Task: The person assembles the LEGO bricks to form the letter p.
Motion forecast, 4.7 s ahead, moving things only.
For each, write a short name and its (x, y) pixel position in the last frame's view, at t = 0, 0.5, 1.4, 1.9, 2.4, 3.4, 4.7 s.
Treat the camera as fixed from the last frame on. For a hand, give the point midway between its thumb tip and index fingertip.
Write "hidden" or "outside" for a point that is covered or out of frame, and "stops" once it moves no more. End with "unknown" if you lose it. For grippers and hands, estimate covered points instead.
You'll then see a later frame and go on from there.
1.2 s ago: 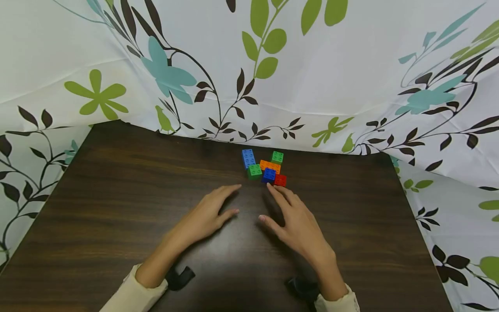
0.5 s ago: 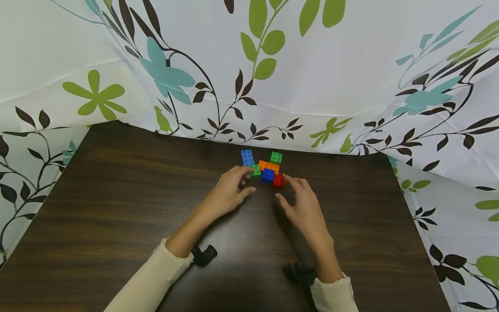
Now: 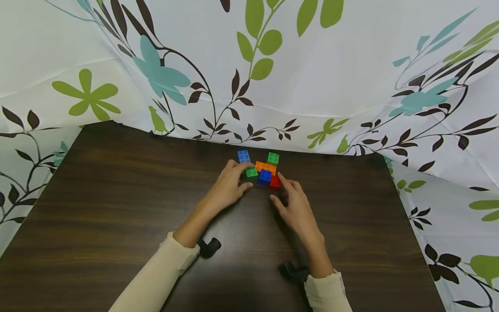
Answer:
green square LEGO brick: (251, 173) (247, 178) (241, 189) (239, 189) stops
red square LEGO brick: (275, 182) (275, 187) (275, 188) (276, 188) (274, 187) (254, 187) (245, 185)
left hand: (252, 176) (249, 181) (241, 192) stops
right hand: (273, 187) (274, 189) (275, 191) (276, 190) (273, 190) (253, 189) (243, 188)

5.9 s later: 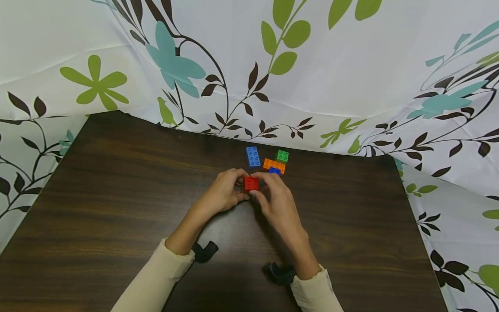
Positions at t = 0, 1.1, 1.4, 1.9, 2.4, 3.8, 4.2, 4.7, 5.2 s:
long orange LEGO brick: (274, 165) (274, 165) (274, 165) (274, 165) (275, 162) (268, 178) (267, 177) (267, 175) (271, 170)
dark blue square LEGO brick: (275, 172) (275, 172) (275, 172) (279, 174) (281, 172) (290, 173) stops
right hand: (249, 185) (248, 185) (250, 186) (256, 182) (257, 177) (263, 183) (267, 179) (269, 171) (272, 170)

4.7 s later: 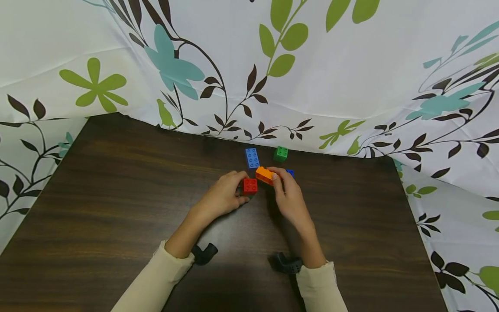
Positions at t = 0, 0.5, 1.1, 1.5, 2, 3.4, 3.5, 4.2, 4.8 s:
long orange LEGO brick: (266, 176) (270, 171) (270, 173) (264, 177) (254, 183) stops
right hand: (268, 172) (271, 172) (272, 176) (265, 182) (254, 190) stops

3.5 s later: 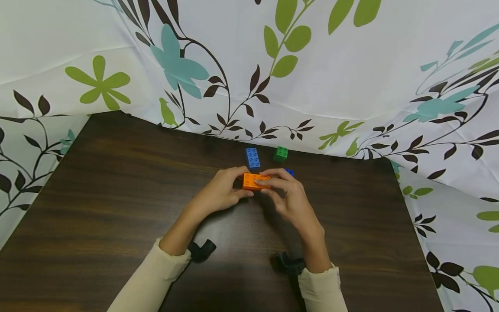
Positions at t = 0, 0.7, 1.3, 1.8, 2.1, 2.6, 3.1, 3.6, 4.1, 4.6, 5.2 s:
right hand: (257, 189) (256, 191) (258, 190) (263, 190) (260, 188) (258, 189) (257, 189) (258, 188) (267, 184) (283, 177) (287, 174)

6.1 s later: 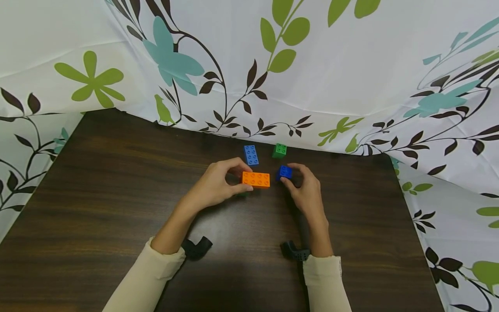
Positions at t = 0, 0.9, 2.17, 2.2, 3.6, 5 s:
long orange LEGO brick: (256, 179) (257, 179) (259, 180) (259, 180) (268, 182) (269, 182)
dark blue square LEGO brick: (285, 173) (283, 171) (284, 168) (284, 168) (259, 175) (268, 176)
right hand: (284, 173) (283, 170) (283, 167) (283, 167) (257, 174) (254, 176)

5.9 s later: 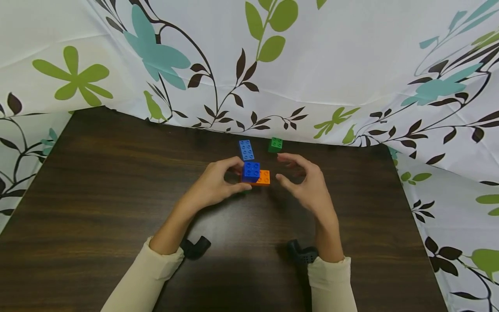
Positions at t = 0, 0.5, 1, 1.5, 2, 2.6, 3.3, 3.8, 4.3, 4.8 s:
green square LEGO brick: (275, 145) (275, 145) (275, 145) (275, 145) (272, 146) (276, 153) (277, 158) stops
right hand: (276, 167) (282, 160) (283, 157) (279, 158) (274, 153) (276, 156) (279, 159) (280, 160) (283, 159) (284, 160)

